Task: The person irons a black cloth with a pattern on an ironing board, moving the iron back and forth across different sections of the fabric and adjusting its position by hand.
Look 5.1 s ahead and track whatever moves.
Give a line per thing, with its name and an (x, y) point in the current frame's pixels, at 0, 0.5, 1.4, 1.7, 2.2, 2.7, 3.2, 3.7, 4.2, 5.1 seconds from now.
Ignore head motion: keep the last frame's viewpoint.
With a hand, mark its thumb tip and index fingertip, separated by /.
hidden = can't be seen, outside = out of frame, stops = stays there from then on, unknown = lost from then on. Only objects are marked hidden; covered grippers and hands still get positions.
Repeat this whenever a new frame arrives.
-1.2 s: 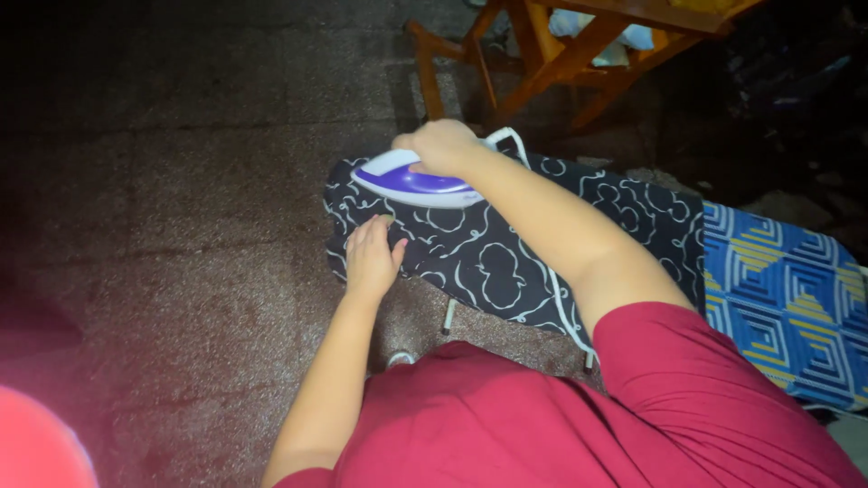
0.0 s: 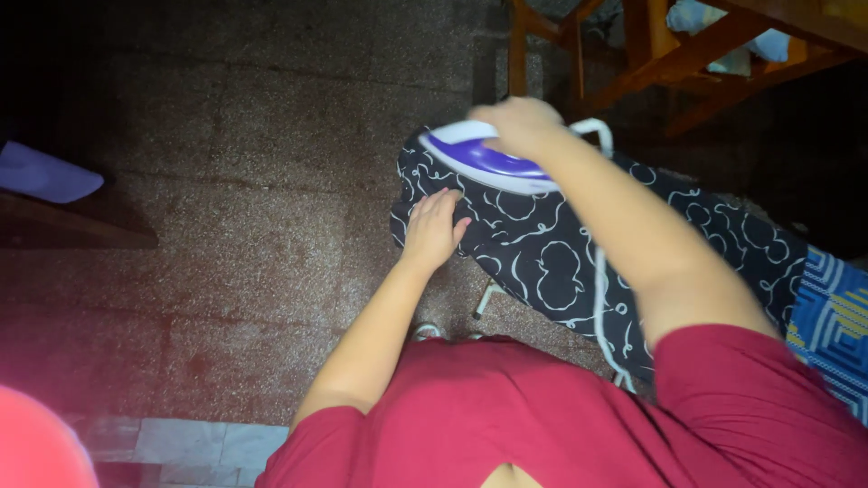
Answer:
purple and white iron: (488, 159) (440, 135) (497, 156) (482, 151) (505, 167) (462, 133) (536, 214) (491, 154) (550, 259) (542, 258)
left hand: (466, 220)/(457, 193) (463, 217)/(454, 191) (384, 155)/(374, 149) (390, 168)/(396, 164) (473, 224)/(476, 207) (470, 226)/(473, 211) (466, 219)/(465, 196) (462, 222)/(459, 198) (465, 215)/(462, 184) (462, 223)/(465, 189)
right hand: (486, 149)/(474, 127) (436, 123)/(428, 100) (496, 142)/(485, 117) (481, 138)/(468, 113) (505, 153)/(489, 129) (461, 109)/(455, 89) (523, 196)/(530, 168) (479, 132)/(488, 108) (546, 237)/(552, 202) (536, 234)/(537, 200)

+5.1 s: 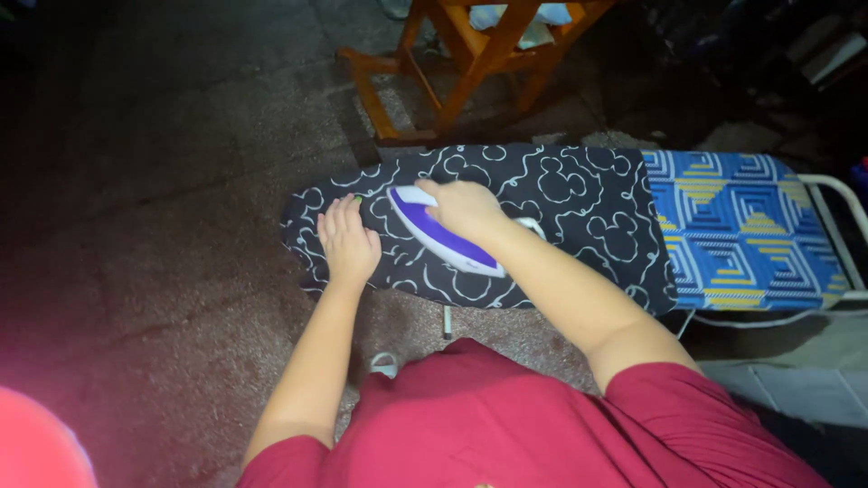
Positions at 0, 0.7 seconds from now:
purple and white iron: (443, 230) (409, 233)
right hand: (429, 213)/(418, 184) (399, 215)/(396, 180)

